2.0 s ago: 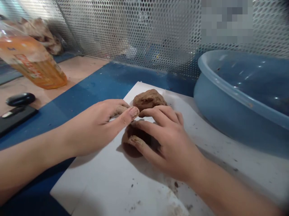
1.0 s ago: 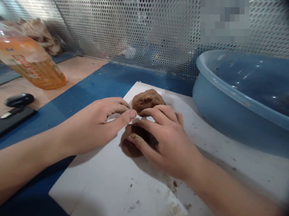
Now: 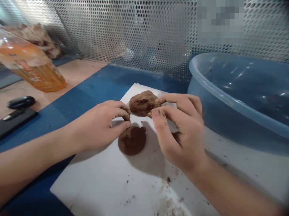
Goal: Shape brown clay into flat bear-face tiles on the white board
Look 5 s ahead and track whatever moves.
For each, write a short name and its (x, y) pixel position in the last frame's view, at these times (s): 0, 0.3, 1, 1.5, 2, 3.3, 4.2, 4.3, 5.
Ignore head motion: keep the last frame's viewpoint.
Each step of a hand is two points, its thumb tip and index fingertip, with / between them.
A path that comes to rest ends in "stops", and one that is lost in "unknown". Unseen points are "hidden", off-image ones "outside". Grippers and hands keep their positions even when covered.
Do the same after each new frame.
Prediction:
left hand: (133, 122)/(129, 127) (133, 119)/(130, 128) (135, 121)/(130, 127) (134, 117)/(130, 123) (126, 119)/(128, 126) (129, 119)/(129, 124) (129, 120)/(126, 123) (128, 120)/(126, 124) (126, 121)/(127, 124)
right hand: (155, 110)/(148, 121) (152, 110)/(146, 121) (147, 114)/(141, 120) (145, 115)/(140, 121) (143, 117)/(140, 122) (138, 121)/(137, 127) (139, 120)/(137, 127) (139, 120)/(137, 127) (126, 137)/(131, 132)

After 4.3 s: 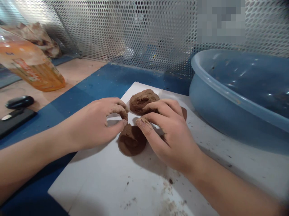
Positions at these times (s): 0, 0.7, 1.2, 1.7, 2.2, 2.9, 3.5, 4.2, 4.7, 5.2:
right hand: (139, 119)/(138, 127) (126, 137)/(131, 131) (126, 137)/(130, 130) (128, 135)/(131, 130) (127, 136)/(129, 130) (128, 134)/(130, 129) (132, 128)/(132, 127) (130, 134)/(130, 130) (129, 135)/(129, 131) (126, 138)/(129, 133)

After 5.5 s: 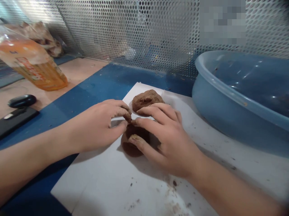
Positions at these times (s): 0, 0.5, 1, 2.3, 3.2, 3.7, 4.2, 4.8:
left hand: (127, 120)/(132, 125) (129, 121)/(134, 126) (135, 122)/(133, 127) (135, 118)/(133, 123) (133, 120)/(130, 125) (125, 123)/(131, 129) (124, 123)/(129, 131) (124, 121)/(131, 125)
right hand: (133, 134)/(132, 129) (143, 121)/(137, 124) (141, 122)/(137, 124) (141, 121)/(138, 125) (140, 126)/(138, 126) (131, 135)/(134, 130) (135, 131)/(134, 128) (135, 132)/(134, 129)

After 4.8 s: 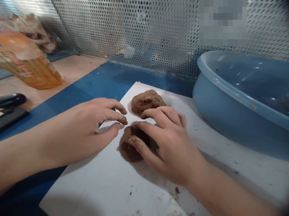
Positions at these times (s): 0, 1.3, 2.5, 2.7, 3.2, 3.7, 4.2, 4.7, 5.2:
left hand: (122, 124)/(130, 127) (127, 125)/(128, 128) (127, 125)/(132, 129) (125, 122)/(131, 121) (117, 117)/(125, 117) (121, 130)/(137, 126) (120, 127)/(133, 123) (121, 128)/(132, 121) (122, 128)/(134, 120)
right hand: (134, 135)/(133, 131) (132, 136)/(133, 133) (133, 136)/(133, 133) (151, 121)/(145, 123) (165, 113)/(161, 105) (158, 142)/(150, 133) (154, 146)/(146, 133) (152, 147)/(145, 133) (152, 148)/(146, 135)

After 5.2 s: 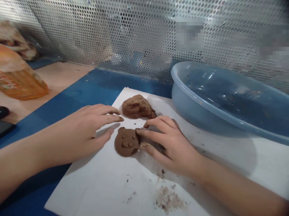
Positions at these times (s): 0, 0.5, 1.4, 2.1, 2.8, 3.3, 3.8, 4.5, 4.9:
left hand: (116, 130)/(126, 122) (117, 130)/(128, 122) (118, 125)/(122, 119) (121, 127)/(123, 119) (119, 119)/(125, 104) (148, 117)/(140, 111) (170, 98)/(155, 91) (198, 130)/(182, 128) (176, 117)/(163, 105)
right hand: (143, 143)/(137, 133) (141, 145)/(135, 132) (152, 131)/(147, 123) (150, 117)/(155, 118) (145, 115)/(150, 115) (143, 115)/(147, 108) (150, 123)/(153, 126) (165, 137)/(178, 121) (171, 133)/(174, 120)

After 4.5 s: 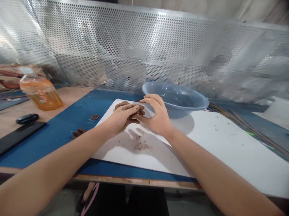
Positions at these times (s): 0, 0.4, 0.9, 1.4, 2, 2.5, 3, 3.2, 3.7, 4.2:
left hand: (141, 103)/(142, 108) (135, 101)/(133, 100) (142, 102)/(143, 110) (140, 99)/(140, 107) (112, 82)/(111, 86) (122, 92)/(121, 100) (122, 100)/(119, 103) (121, 97)/(118, 103) (122, 102)/(118, 107) (124, 105)/(120, 108)

